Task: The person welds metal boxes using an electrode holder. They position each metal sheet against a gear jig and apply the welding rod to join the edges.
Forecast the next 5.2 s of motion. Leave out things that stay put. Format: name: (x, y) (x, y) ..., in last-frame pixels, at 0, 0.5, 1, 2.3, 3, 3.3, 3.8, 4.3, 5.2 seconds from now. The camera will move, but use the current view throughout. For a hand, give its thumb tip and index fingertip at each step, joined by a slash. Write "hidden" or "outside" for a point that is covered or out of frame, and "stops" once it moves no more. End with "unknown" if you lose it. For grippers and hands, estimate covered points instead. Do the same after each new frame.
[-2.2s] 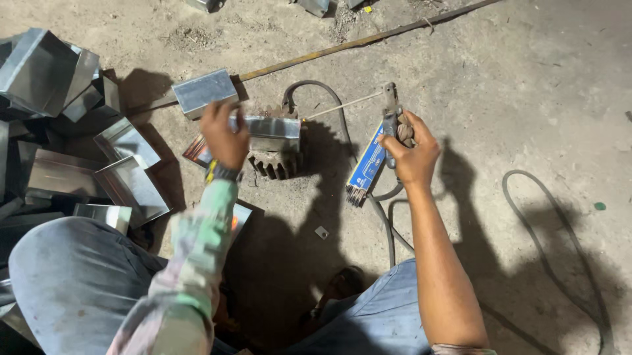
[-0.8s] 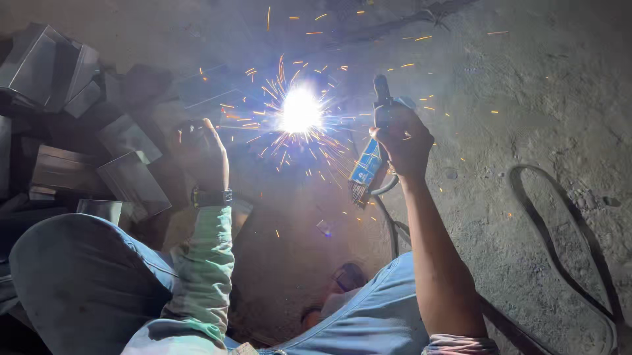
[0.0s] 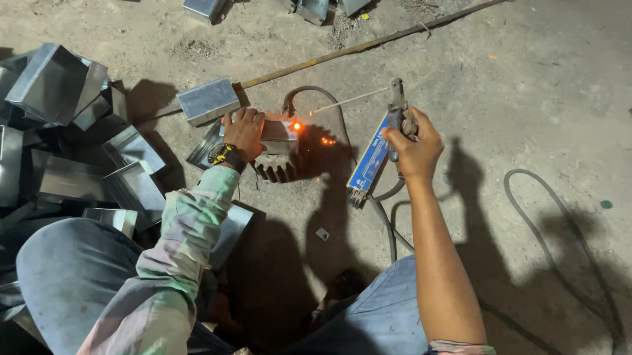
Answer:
electrode holder with welding rod: (396, 118) (431, 118) (430, 117) (407, 116) (379, 124) (377, 124) (378, 124) (374, 121) (403, 115)
galvanized sheet metal box: (267, 136) (268, 156) hidden hidden hidden hidden hidden hidden hidden
galvanized sheet metal box: (206, 150) (206, 150) (206, 150) (254, 123) (266, 123) (266, 123) (266, 123) (266, 123) (266, 116)
left hand: (263, 148)/(261, 119) (256, 155)/(260, 140) (209, 63)/(206, 41) (272, 130)/(277, 135) (211, 167)/(211, 166) (207, 170)/(205, 169) (206, 169)/(205, 168) (209, 171)/(206, 170) (260, 107)/(252, 96)
right hand: (387, 129)/(404, 108) (419, 125)/(431, 113) (420, 123)/(433, 108) (399, 127)/(413, 107) (373, 135)/(388, 113) (370, 134)/(384, 112) (374, 135)/(387, 113) (368, 134)/(379, 113) (394, 126)/(406, 107)

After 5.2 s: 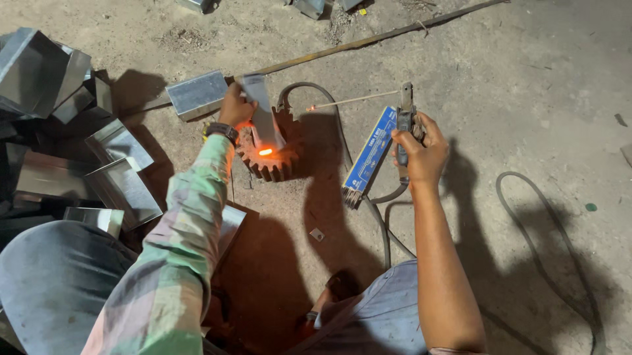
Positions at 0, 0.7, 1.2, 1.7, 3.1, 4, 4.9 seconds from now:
electrode holder with welding rod: (405, 121) (390, 125) (385, 124) (384, 124) (408, 120) (389, 123) (375, 127)
galvanized sheet metal box: (262, 111) (269, 129) (261, 127) hidden (261, 158) (259, 114) (260, 116)
left hand: (255, 101)/(247, 89) (243, 100)/(245, 96) (191, 116)/(192, 111) (193, 115)/(193, 117) (253, 181)/(259, 173) (250, 107)/(253, 109) (212, 160)/(205, 158)
right hand: (395, 132)/(408, 113) (384, 137)/(398, 114) (379, 136)/(394, 115) (381, 138)/(385, 121) (399, 129)/(412, 111) (384, 135)/(395, 114) (368, 140)/(386, 118)

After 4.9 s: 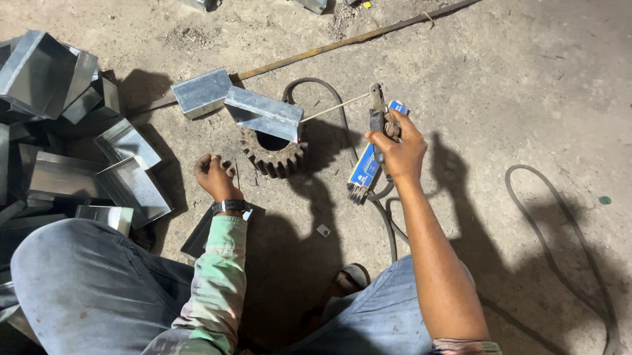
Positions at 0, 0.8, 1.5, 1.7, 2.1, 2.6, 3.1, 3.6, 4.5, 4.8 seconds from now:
electrode holder with welding rod: (377, 120) (375, 119) (415, 111) (407, 114) (381, 120) (375, 120) (378, 121) (376, 124) (436, 101) (432, 103)
galvanized sheet metal box: (264, 113) (264, 113) (265, 109) (263, 124) (265, 127) (258, 128) (258, 128) (258, 128) (269, 148) outside
left hand: (216, 158)/(209, 156) (220, 158)/(215, 158) (262, 92)/(255, 84) (268, 101)/(265, 98) (251, 101)/(248, 98) (198, 148)/(197, 148) (201, 144)/(196, 148) (206, 144)/(201, 147) (256, 149)/(262, 141) outside
right hand: (370, 133)/(387, 112) (370, 138)/(379, 121) (405, 122)/(418, 105) (400, 123)/(412, 105) (374, 132)/(391, 111) (368, 133)/(387, 111) (370, 133)/(375, 118) (369, 136)/(382, 119) (426, 107)/(437, 94) (423, 109)/(433, 99)

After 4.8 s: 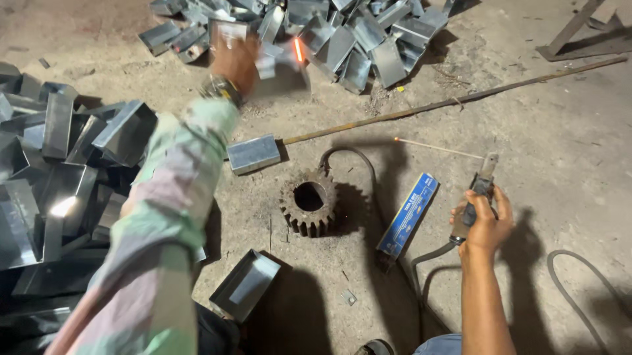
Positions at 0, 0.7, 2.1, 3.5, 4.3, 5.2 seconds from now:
electrode holder with welding rod: (481, 188) (472, 192) (431, 192) (408, 188) (408, 188) (428, 188)
galvanized sheet metal box: (272, 67) (221, 77) stops
galvanized sheet metal box: (254, 155) (245, 136) (308, 181) (298, 178) (298, 178) (299, 171)
left hand: (238, 52)/(248, 36) (253, 162)/(251, 133) (302, 177)/(311, 163) (257, 209)/(254, 206) (257, 212)/(256, 209) (294, 157)/(290, 151)
right hand: (471, 194)/(481, 183) (460, 219)/(465, 196) (424, 201)/(436, 185) (400, 199)/(416, 183) (400, 198)/(409, 183) (420, 194)/(431, 179)

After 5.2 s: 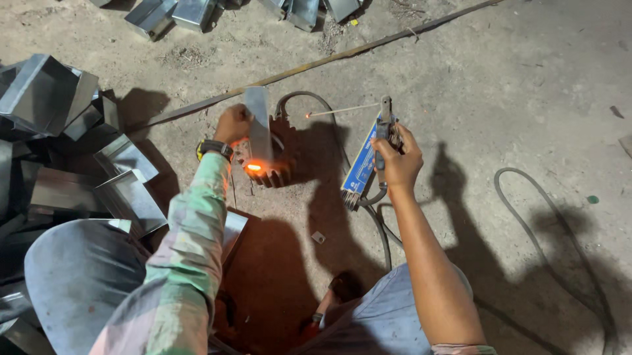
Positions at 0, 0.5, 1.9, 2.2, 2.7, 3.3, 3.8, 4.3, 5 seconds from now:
electrode holder with welding rod: (384, 131) (370, 133) (363, 135) (376, 132) (401, 124) (380, 135) (368, 137) (356, 137) (359, 140)
galvanized sheet metal box: (258, 126) (258, 145) (255, 148) (257, 150) (261, 153) (260, 163) (260, 135) stops
left hand: (252, 112)/(248, 106) (259, 126)/(262, 121) (215, 154)/(212, 149) (222, 151)/(220, 147) (257, 152)/(259, 146) (249, 139)/(254, 143) (255, 129)/(255, 136) (221, 165)/(215, 164) (214, 167)/(205, 168)
right hand: (376, 138)/(387, 122) (363, 143)/(379, 126) (356, 146)/(365, 129) (356, 145)/(363, 128) (393, 131)/(402, 115) (373, 143)/(384, 125) (362, 148)/(379, 128) (349, 149)/(366, 129) (355, 153)/(362, 137)

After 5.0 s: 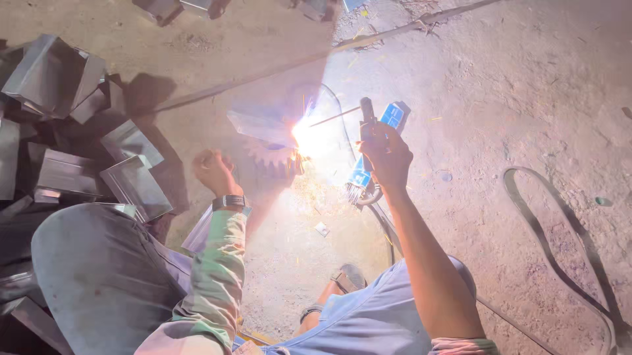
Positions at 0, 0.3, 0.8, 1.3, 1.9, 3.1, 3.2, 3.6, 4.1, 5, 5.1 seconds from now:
electrode holder with welding rod: (368, 131) (370, 132) (396, 125) (390, 124) (375, 128) (371, 130) (381, 128) (425, 116) (437, 124) (419, 124) (420, 121)
galvanized sheet metal box: (264, 124) (264, 124) (263, 124) (268, 129) (265, 130) (265, 130) (267, 130) (271, 129) (272, 150) outside outside
galvanized sheet metal box: (211, 230) (211, 230) (211, 230) (211, 230) (211, 230) (211, 230) (211, 230) (211, 230) (211, 230) (213, 214) (218, 184)
left hand: (220, 153)/(210, 153) (221, 150)/(216, 150) (256, 116)/(246, 112) (275, 118)/(278, 114) (226, 138)/(222, 131) (221, 141)/(214, 136) (234, 133)/(226, 127) (265, 133)/(278, 109) (268, 152)/(265, 131) (241, 190)/(230, 190) (225, 162)/(216, 165)
right hand: (364, 144)/(372, 129) (363, 146)/(376, 128) (387, 133)/(396, 118) (383, 134)/(396, 118) (369, 139)/(385, 122) (366, 143)/(373, 125) (369, 138)/(377, 120) (416, 122)/(423, 113) (428, 127)/(432, 123) (412, 124)/(420, 116) (411, 123)/(420, 114)

